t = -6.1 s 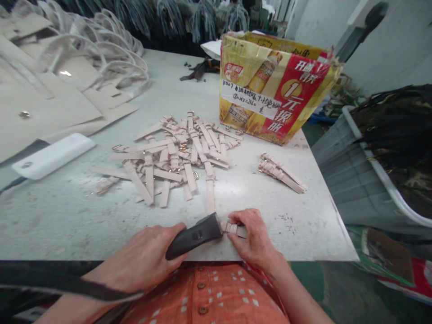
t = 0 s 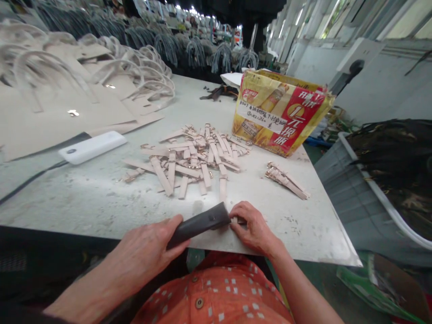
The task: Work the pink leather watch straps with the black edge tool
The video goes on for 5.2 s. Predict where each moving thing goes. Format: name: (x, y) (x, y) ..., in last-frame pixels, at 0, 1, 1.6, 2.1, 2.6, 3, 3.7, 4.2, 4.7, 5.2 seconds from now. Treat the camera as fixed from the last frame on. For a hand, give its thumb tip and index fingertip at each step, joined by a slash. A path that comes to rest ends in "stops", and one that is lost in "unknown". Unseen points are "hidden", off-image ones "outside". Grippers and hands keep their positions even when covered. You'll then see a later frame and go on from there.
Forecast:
black handheld edge tool: (198, 225) (195, 234) (177, 233) (178, 238) (178, 239) (183, 234) (187, 227) (191, 226) (192, 226) (188, 225)
pink leather buckle strap: (239, 221) (237, 221) (266, 178) (274, 186) stops
pink leather buckle strap: (223, 184) (223, 184) (223, 184) (223, 187) (232, 218) (231, 217) (228, 218) (229, 218) (234, 214) (231, 215)
left hand: (182, 239)/(177, 237) (178, 247)/(174, 242) (161, 247)/(159, 246) (159, 253)/(159, 255) (161, 256)/(160, 256) (167, 249)/(164, 245) (173, 241)/(169, 238) (177, 241)/(175, 234) (179, 240)/(176, 230) (176, 239)/(172, 234)
right hand: (234, 225)/(229, 223) (235, 225)/(229, 223) (267, 182)/(262, 180) (224, 189)/(224, 185) (245, 226)/(235, 217) (229, 222)/(225, 219) (226, 219)/(222, 219) (228, 217)/(225, 221) (228, 210)/(225, 214) (230, 217)/(224, 208)

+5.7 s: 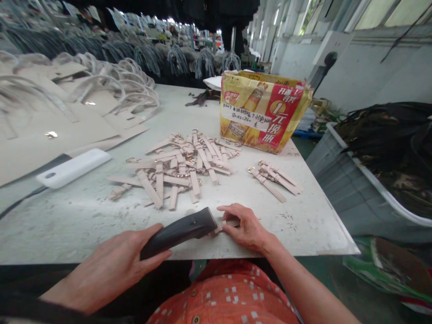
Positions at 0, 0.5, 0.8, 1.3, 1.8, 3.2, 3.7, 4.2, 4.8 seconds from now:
black handheld edge tool: (180, 232) (190, 230) (180, 231) (177, 243) (191, 242) (201, 247) (176, 245) (163, 249) (160, 252)
pink leather buckle strap: (228, 224) (229, 222) (229, 224) (227, 232) (233, 235) (230, 243) (252, 201) (267, 173) hidden
left hand: (166, 250)/(161, 249) (178, 245)/(173, 242) (169, 248)/(164, 245) (160, 260)/(157, 257) (174, 263)/(174, 254) (191, 276)/(181, 262) (166, 279)/(153, 274) (148, 283)/(143, 279) (141, 279)/(142, 277)
right hand: (223, 227)/(214, 212) (223, 227)/(217, 217) (225, 227)/(225, 226) (222, 230)/(225, 234) (227, 235)/(226, 240) (227, 243)/(225, 238) unknown

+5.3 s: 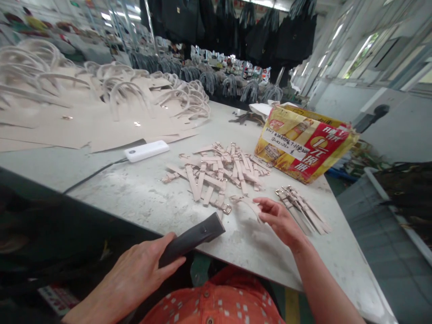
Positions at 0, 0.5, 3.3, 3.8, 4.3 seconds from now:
black handheld edge tool: (192, 238) (196, 241) hidden (229, 222) (215, 224)
pink leather buckle strap: (250, 206) (251, 226) (256, 233) (259, 234) (250, 232)
right hand: (257, 217)/(252, 203) (260, 239)/(256, 229) (257, 242)/(247, 214) (257, 241)/(248, 212) (251, 238)/(245, 230)

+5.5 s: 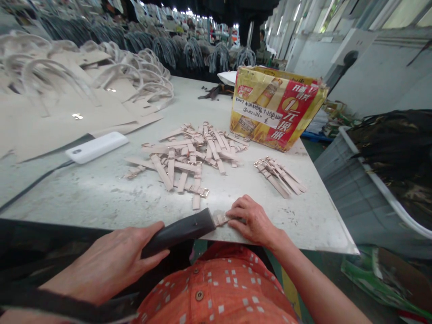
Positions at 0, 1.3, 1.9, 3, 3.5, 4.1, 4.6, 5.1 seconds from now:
black handheld edge tool: (179, 232) (191, 228) (192, 224) (208, 215) (205, 211) (213, 214) (212, 215) (182, 211)
pink leather buckle strap: (225, 218) (231, 216) (231, 215) (242, 211) (241, 209) (242, 210) (243, 209) (232, 215)
left hand: (164, 246)/(162, 244) (178, 244)/(176, 241) (181, 239)/(177, 238) (191, 228)/(192, 219) (191, 223)/(187, 220) (196, 223)/(194, 221) (193, 226)/(193, 220) (170, 225)/(165, 225)
right hand: (227, 221)/(224, 220) (228, 206)/(231, 210) (236, 214)/(230, 208) (238, 218)/(230, 201) (240, 214)/(230, 197) (241, 213)/(230, 197) (240, 211)/(230, 199) (241, 219)/(231, 205)

